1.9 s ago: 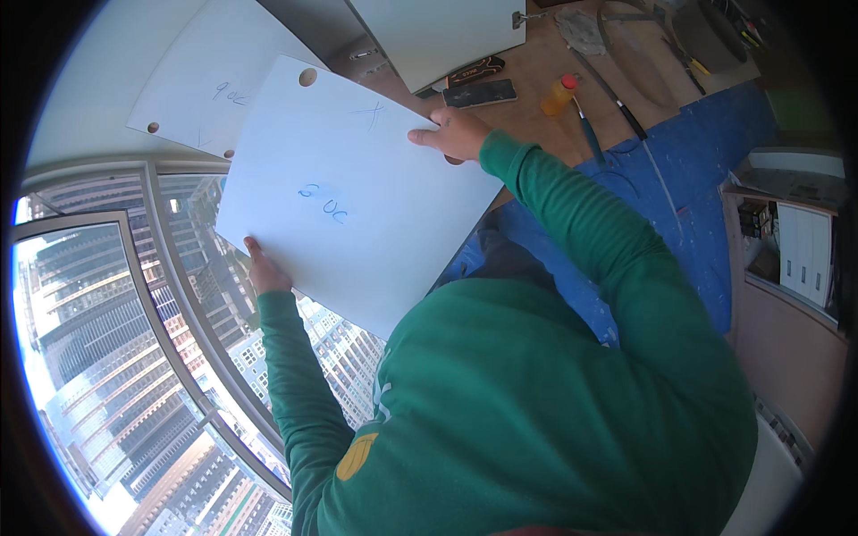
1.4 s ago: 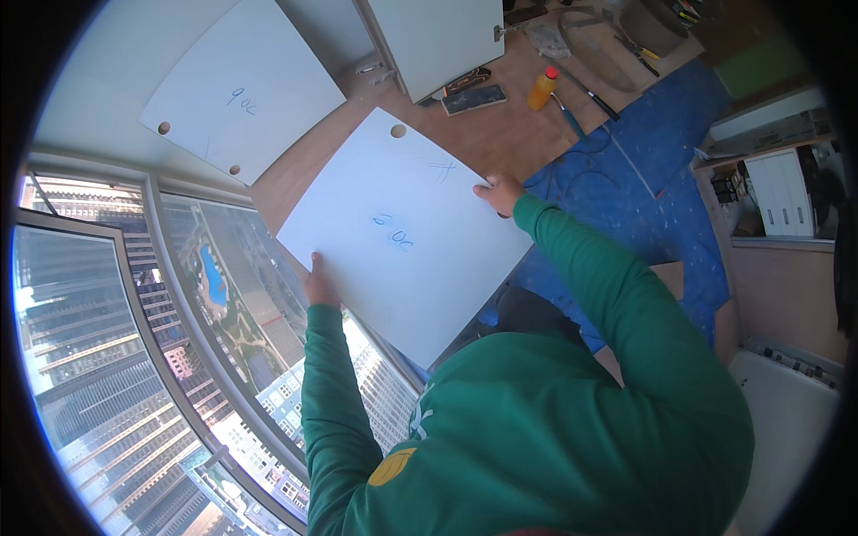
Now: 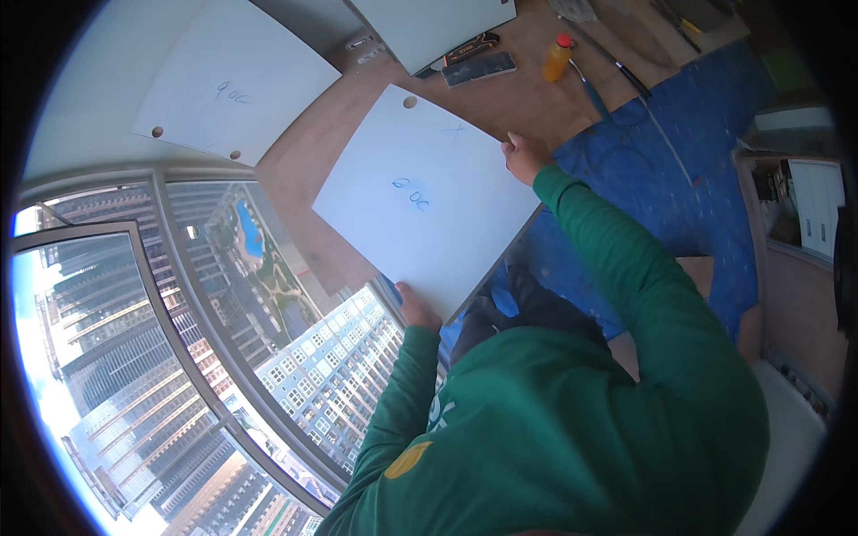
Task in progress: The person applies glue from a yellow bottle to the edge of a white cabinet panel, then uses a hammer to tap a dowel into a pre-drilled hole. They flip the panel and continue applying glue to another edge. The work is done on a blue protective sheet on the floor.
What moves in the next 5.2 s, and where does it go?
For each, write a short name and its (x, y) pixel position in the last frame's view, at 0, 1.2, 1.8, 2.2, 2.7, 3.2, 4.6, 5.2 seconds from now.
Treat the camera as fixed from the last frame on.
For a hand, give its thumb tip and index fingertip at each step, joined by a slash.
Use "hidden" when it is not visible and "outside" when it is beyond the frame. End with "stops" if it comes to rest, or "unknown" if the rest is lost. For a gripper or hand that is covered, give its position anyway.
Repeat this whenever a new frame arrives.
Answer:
white cabinet door panel marked 6 UC: (421, 196) (449, 193) (482, 209) (487, 209) (484, 211) (481, 210) hidden (461, 228)
claw hammer with teal handle: (586, 83) (586, 83) (586, 83) (586, 83) (586, 83) (586, 83) (636, 125) (605, 191)
left hand: (397, 281)/(418, 273) (422, 176)/(400, 166) (457, 182)/(427, 170) unknown
right hand: (503, 142)/(511, 137) (555, 204)/(563, 204) (567, 168)/(565, 162) (548, 162)/(540, 156) (593, 171)/(600, 171) (572, 210)/(565, 215) (625, 108)/(626, 109) (595, 181)/(590, 183)

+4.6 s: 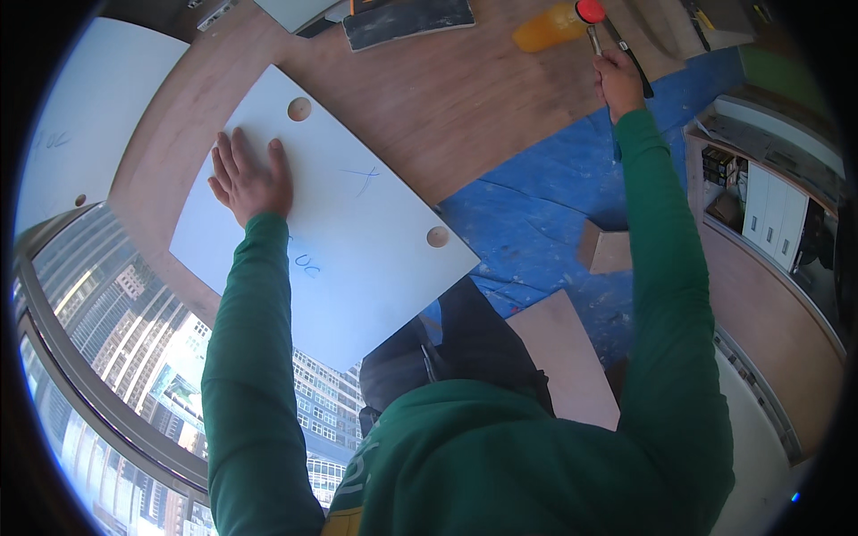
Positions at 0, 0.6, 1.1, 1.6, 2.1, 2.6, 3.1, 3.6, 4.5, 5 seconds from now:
claw hammer with teal handle: (607, 83) (530, 218) (437, 272) (448, 274) (411, 268) (377, 248) (355, 249) (313, 234) (314, 230) (314, 217)
right hand: (590, 53)/(588, 55) (531, 167)/(519, 165) (475, 197)/(477, 218) (483, 226)/(499, 245) (468, 209)/(484, 228) (436, 176)/(459, 202) (444, 185)/(466, 208) (427, 163)/(458, 187) (426, 136)/(444, 161) (415, 127)/(429, 154)

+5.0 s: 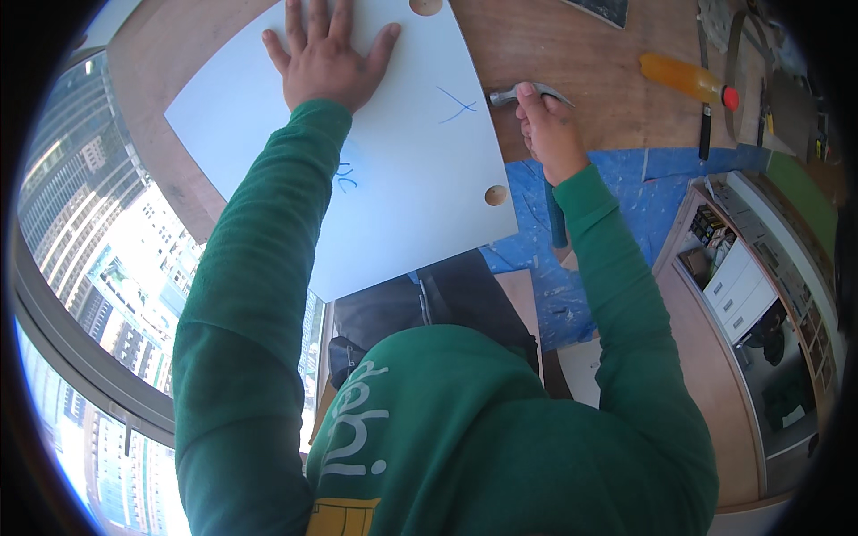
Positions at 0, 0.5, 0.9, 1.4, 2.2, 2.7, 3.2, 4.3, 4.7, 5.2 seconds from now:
claw hammer with teal handle: (547, 161) (547, 152) (537, 145) (539, 140) (534, 142) (534, 141) (530, 128) (529, 119) (544, 123) (541, 144)
right hand: (523, 81)/(520, 112) (519, 69)/(521, 104) (519, 56)/(520, 93) (516, 53)/(507, 83) (508, 55)/(506, 87) (498, 61)/(504, 98) (489, 44)/(498, 78) (496, 29)/(501, 62) (510, 46)/(507, 79) (517, 64)/(512, 98)

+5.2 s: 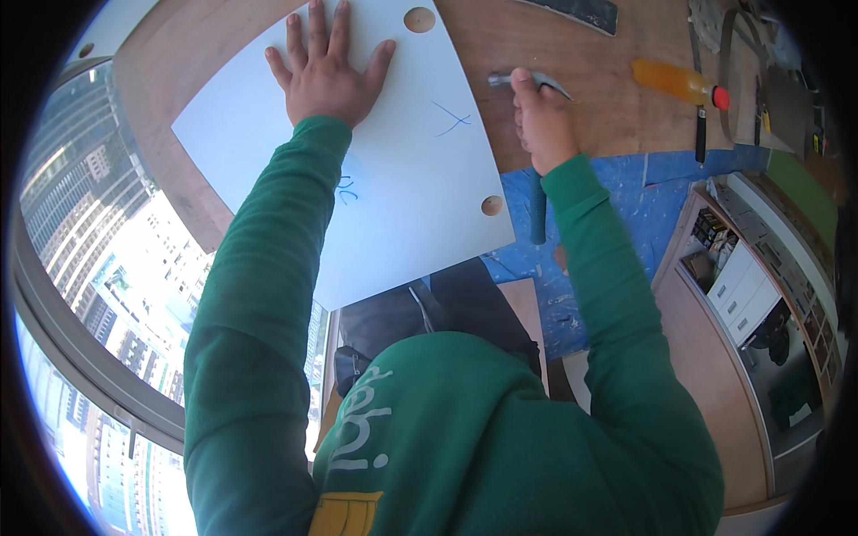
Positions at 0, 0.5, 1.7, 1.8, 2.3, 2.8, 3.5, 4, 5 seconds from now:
white cabinet door panel marked 6 UC: (359, 163) hidden hidden hidden hidden hidden hidden hidden (336, 141)
claw hammer with teal handle: (536, 154) (536, 198) (540, 225) (547, 221) (547, 231) (547, 246) (527, 266) (533, 278) (528, 284)
right hand: (510, 76)/(507, 110) (517, 116)/(516, 151) (518, 152)/(517, 178) (524, 152)/(521, 179) (535, 158)/(535, 192) (532, 181)/(533, 207) (512, 221)/(520, 226) (521, 236)/(521, 240) (521, 285)/(523, 287)

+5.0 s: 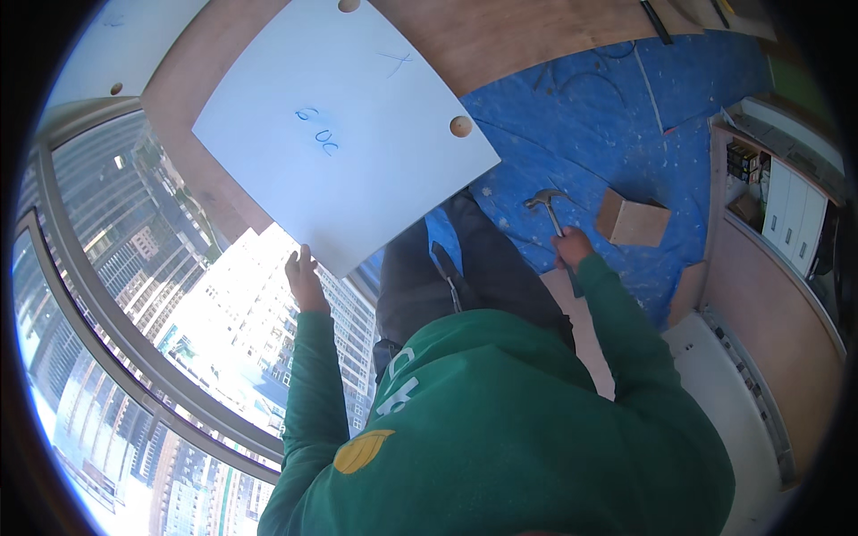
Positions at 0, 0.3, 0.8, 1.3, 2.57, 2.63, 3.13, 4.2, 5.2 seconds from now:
white cabinet door panel marked 6 UC: (335, 130) (333, 127) (339, 111) (348, 107) (374, 131) (373, 129) (371, 111) (317, 115) (319, 105)
claw hammer with teal handle: (560, 239) (561, 233) (572, 227) (598, 164) (611, 47) (611, 47) (611, 47) hidden hidden
wooden sanding block with black sandpaper: hidden hidden outside outside outside outside (527, 96) (447, 203) (470, 179)
left hand: (301, 247)/(296, 249) (322, 244)/(329, 243) (333, 235)/(339, 236) (347, 234)/(350, 234) (419, 57)/(379, 33) unknown
right hand: (550, 237)/(554, 240) (553, 235)/(557, 234) (565, 233)/(570, 228) (589, 157)/(587, 165) outside (443, 1)/outside (570, 70)/(516, 69) (417, 197)/(459, 175) (462, 155)/(474, 147)

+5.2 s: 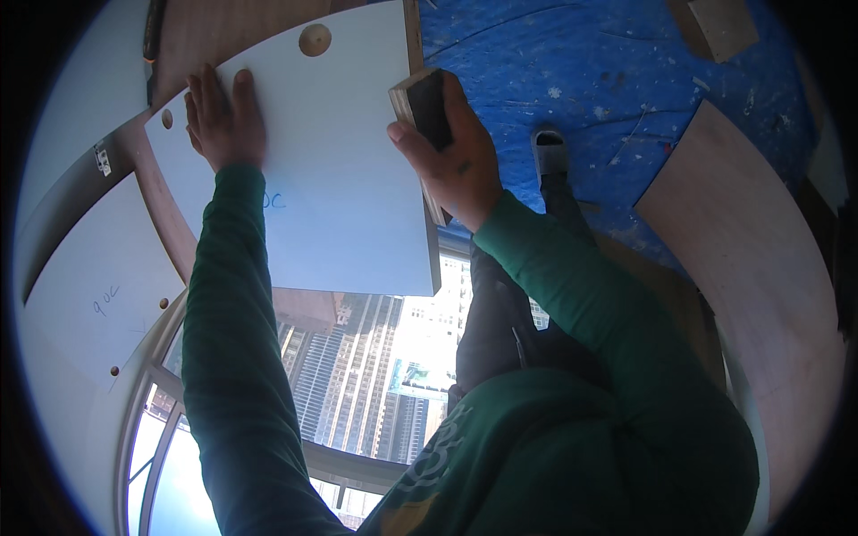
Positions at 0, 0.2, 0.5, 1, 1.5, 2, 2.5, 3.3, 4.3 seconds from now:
wooden sanding block with black sandpaper: (424, 134) (424, 71) (427, 185) (433, 230) (441, 289) (438, 141) (428, 74) (438, 268) (539, 116)
right hand: (389, 110)/(413, 76) (385, 62)/(410, 38) (393, 181)/(425, 130) (397, 234)/(440, 174) (418, 303)/(440, 250) (389, 109)/(417, 76) (370, 41)/outside (412, 263)/(449, 201) (517, 108)/(548, 66)

